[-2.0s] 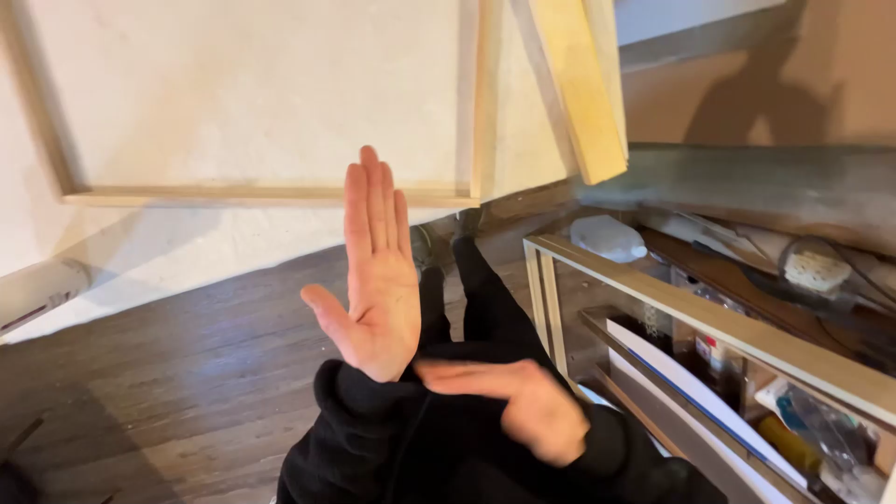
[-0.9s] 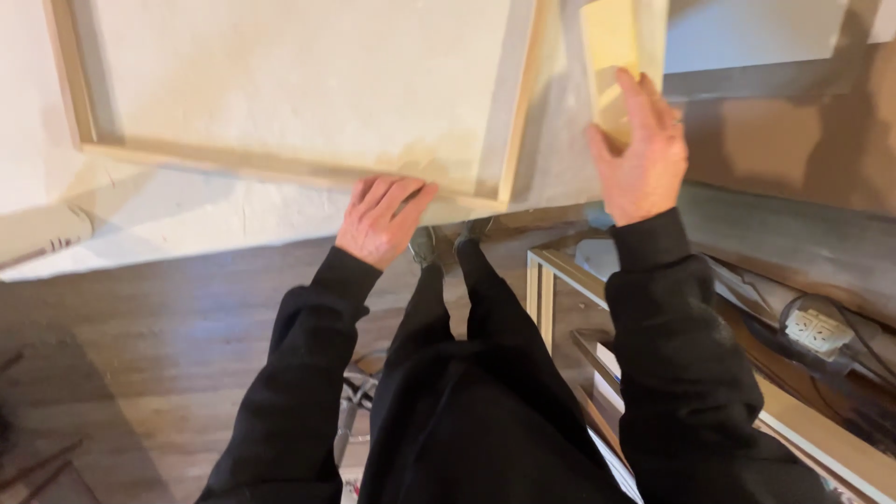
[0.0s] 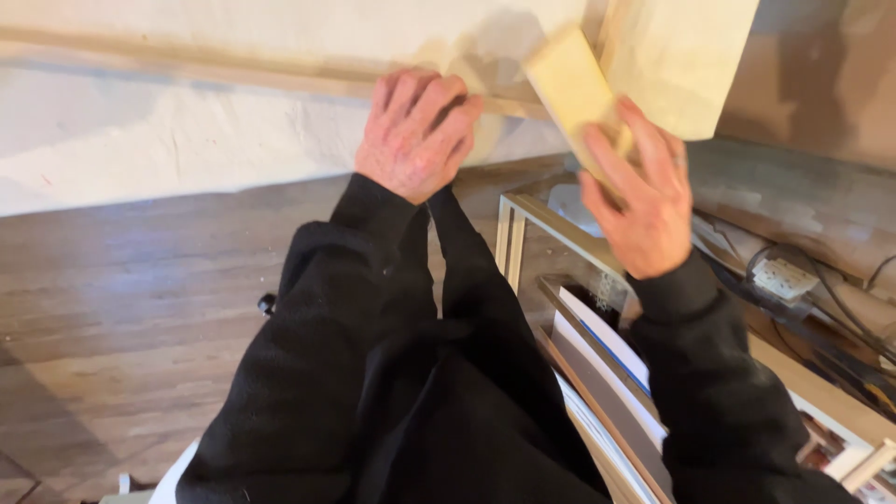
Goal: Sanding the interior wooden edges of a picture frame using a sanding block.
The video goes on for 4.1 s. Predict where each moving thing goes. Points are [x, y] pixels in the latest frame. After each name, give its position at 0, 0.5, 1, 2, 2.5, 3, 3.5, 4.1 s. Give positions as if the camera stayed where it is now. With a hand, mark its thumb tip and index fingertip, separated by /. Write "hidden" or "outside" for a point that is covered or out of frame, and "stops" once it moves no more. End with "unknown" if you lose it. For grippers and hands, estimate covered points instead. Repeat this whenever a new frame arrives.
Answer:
yellow sanding block: [582, 106] [569, 74] [616, 60] [568, 91] [569, 44] [608, 38] [596, 91] [609, 74]
light wooden picture frame: [280, 78] [274, 74] [253, 64] [237, 51] [243, 39] [236, 49] [243, 59] [249, 67]
left hand: [468, 120]/[473, 101] [467, 124]/[477, 100] [457, 109]/[462, 93] [446, 99]/[455, 82] [443, 99]/[456, 71] [445, 102]/[455, 78] [443, 102]/[454, 83] [441, 109]/[454, 90]
right hand: [586, 175]/[590, 127] [591, 149]/[592, 102] [614, 145]/[603, 96] [579, 148]/[578, 102] [586, 125]/[596, 73] [608, 130]/[611, 86] [588, 167]/[585, 122] [600, 152]/[592, 106]

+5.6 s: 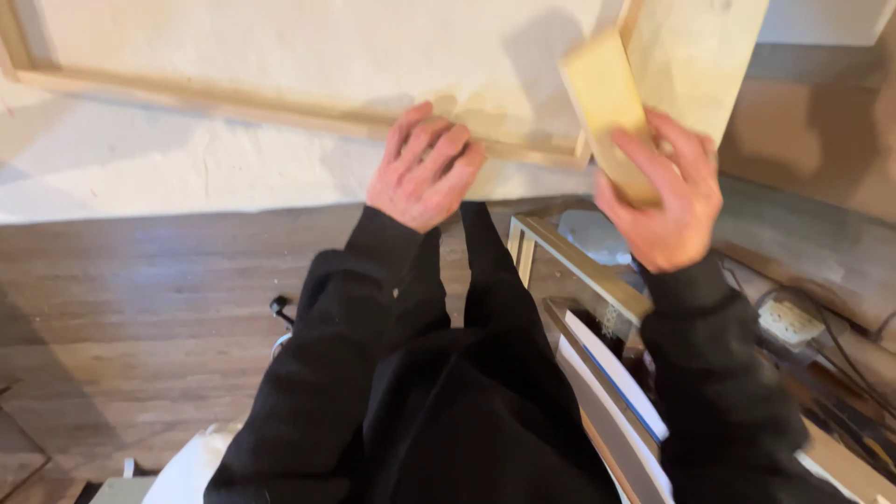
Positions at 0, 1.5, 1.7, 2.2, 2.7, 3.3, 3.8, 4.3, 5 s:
yellow sanding block: [612, 116] [569, 122] [600, 130] [586, 155] [559, 143] [576, 145] [584, 102] [614, 98] [564, 138]
light wooden picture frame: [297, 115] [291, 128] [289, 130] [288, 131] [288, 128] [289, 118] [295, 110] [290, 108] [285, 118]
left hand: [465, 154]/[475, 143] [456, 165]/[468, 152] [453, 165]/[466, 155] [455, 167]/[466, 156] [453, 170]/[466, 153] [460, 162]/[470, 148] [463, 151]/[475, 138] [463, 152]/[475, 137] [455, 164]/[467, 147]
right hand: [606, 186]/[608, 148] [582, 180]/[588, 146] [594, 195]/[591, 159] [579, 212]/[580, 177] [573, 190]/[579, 153] [589, 185]/[593, 151] [599, 167]/[607, 129] [599, 164]/[612, 137] [575, 182]/[579, 145]

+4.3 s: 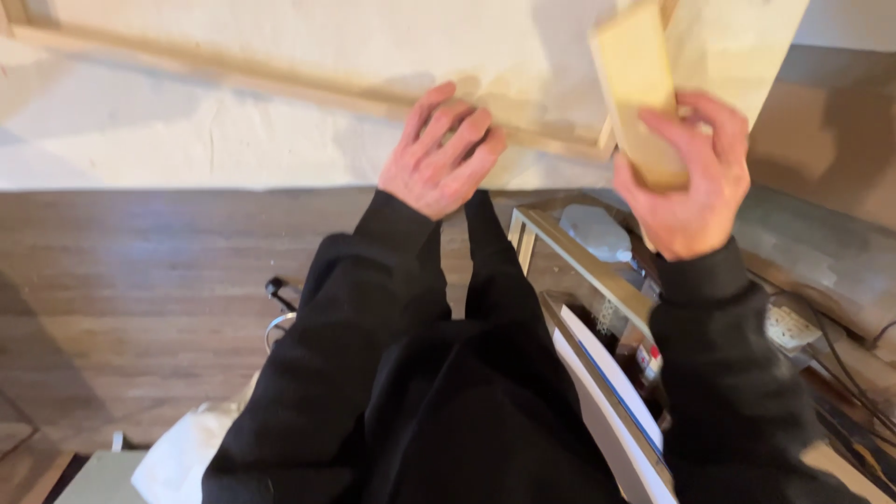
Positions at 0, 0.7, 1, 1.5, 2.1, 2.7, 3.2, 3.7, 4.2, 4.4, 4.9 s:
yellow sanding block: [640, 95] [584, 134] [572, 147] [588, 112] [577, 121] [576, 136] [611, 98] [635, 127] [607, 149] [582, 126] [621, 104]
light wooden picture frame: [305, 90] [300, 100] [297, 110] [297, 115] [295, 111] [291, 104] [300, 96] [309, 95] [312, 106] [312, 106] [303, 101]
left hand: [481, 144]/[495, 129] [471, 157]/[487, 139] [467, 159]/[481, 143] [467, 162]/[481, 147] [465, 160]/[479, 145] [469, 157]/[483, 138] [476, 149]/[491, 134] [480, 146]/[496, 133] [476, 152]/[492, 141] [477, 156]/[493, 140] [475, 152]/[488, 134]
right hand: [619, 163]/[636, 135] [593, 179]/[601, 141] [583, 193]/[587, 156] [589, 170]/[612, 140] [587, 171]/[607, 144] [584, 181]/[602, 149] [604, 158]/[633, 133] [609, 185]/[626, 154] [595, 198]/[608, 169] [596, 175]/[614, 146] [612, 169]/[636, 146]

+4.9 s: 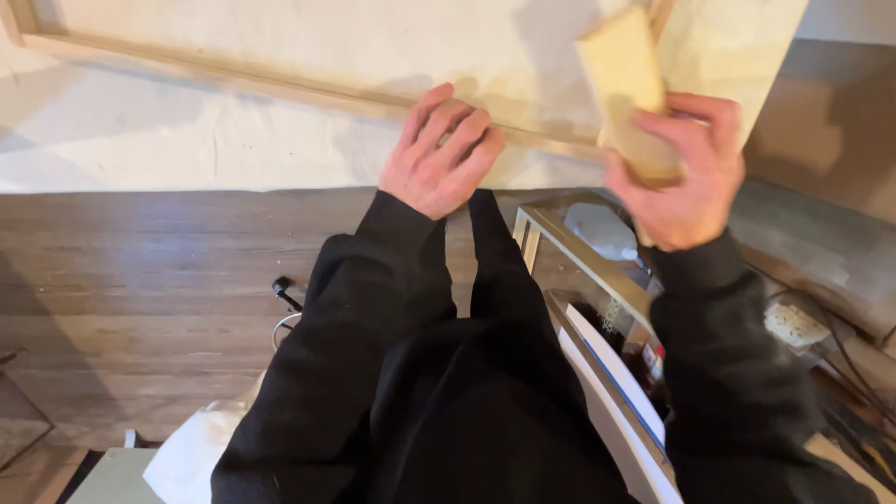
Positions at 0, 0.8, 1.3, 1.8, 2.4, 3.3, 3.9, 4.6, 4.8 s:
yellow sanding block: [630, 98] [635, 103] [604, 140] [601, 104] [613, 92] [608, 101] [636, 90] [599, 149] [629, 106]
right hand: [619, 164]/[644, 141] [599, 173]/[631, 145] [574, 202]/[595, 166] [600, 164]/[625, 132] [612, 156]/[631, 123] [608, 160]/[631, 134] [624, 159]/[652, 126] [600, 186]/[619, 153] [625, 170]/[647, 140]

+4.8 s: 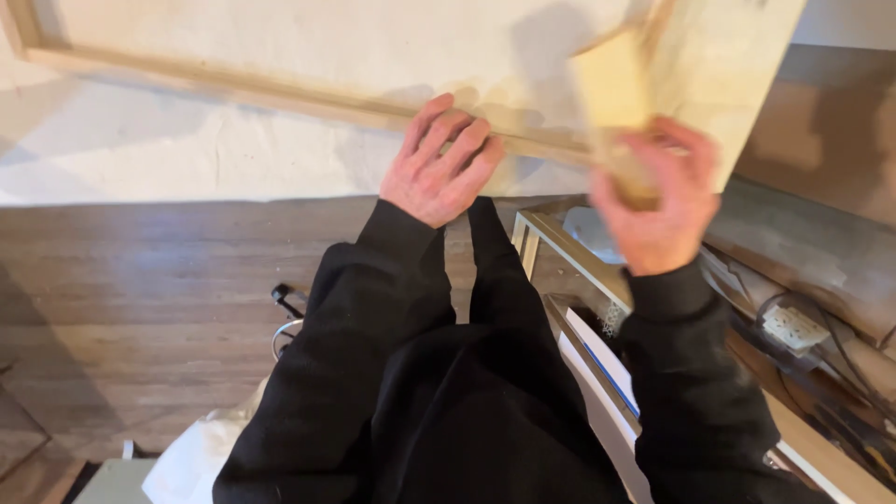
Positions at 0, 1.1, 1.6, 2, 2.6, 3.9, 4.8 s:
yellow sanding block: [619, 116] [638, 142] [608, 172] [649, 135] [647, 115] [617, 116] [619, 125]
right hand: [616, 177]/[637, 149] [610, 198]/[625, 170] [595, 218]/[608, 190] [616, 191]/[637, 161] [611, 175]/[641, 158] [609, 179]/[637, 151] [604, 184]/[635, 161]

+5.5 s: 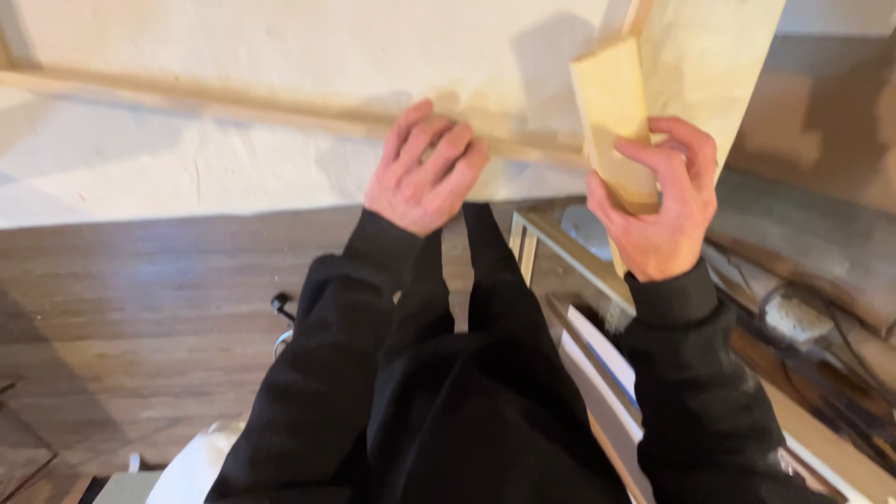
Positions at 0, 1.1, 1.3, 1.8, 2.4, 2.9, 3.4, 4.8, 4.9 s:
yellow sanding block: [616, 123] [610, 123] [619, 127] [610, 134] [616, 132] [607, 132] [594, 145] [650, 291] [636, 292]
light wooden picture frame: [291, 116] [288, 114] [286, 115] [290, 118] [284, 113] [283, 114] [289, 122] [362, 124] [374, 122]
right hand: [600, 187]/[627, 163] [594, 184]/[620, 163] [599, 185]/[624, 163] [593, 191]/[616, 165] [595, 189]/[619, 162] [592, 191]/[617, 169] [583, 195]/[610, 165] [636, 315]/[664, 297] [628, 317]/[654, 299]

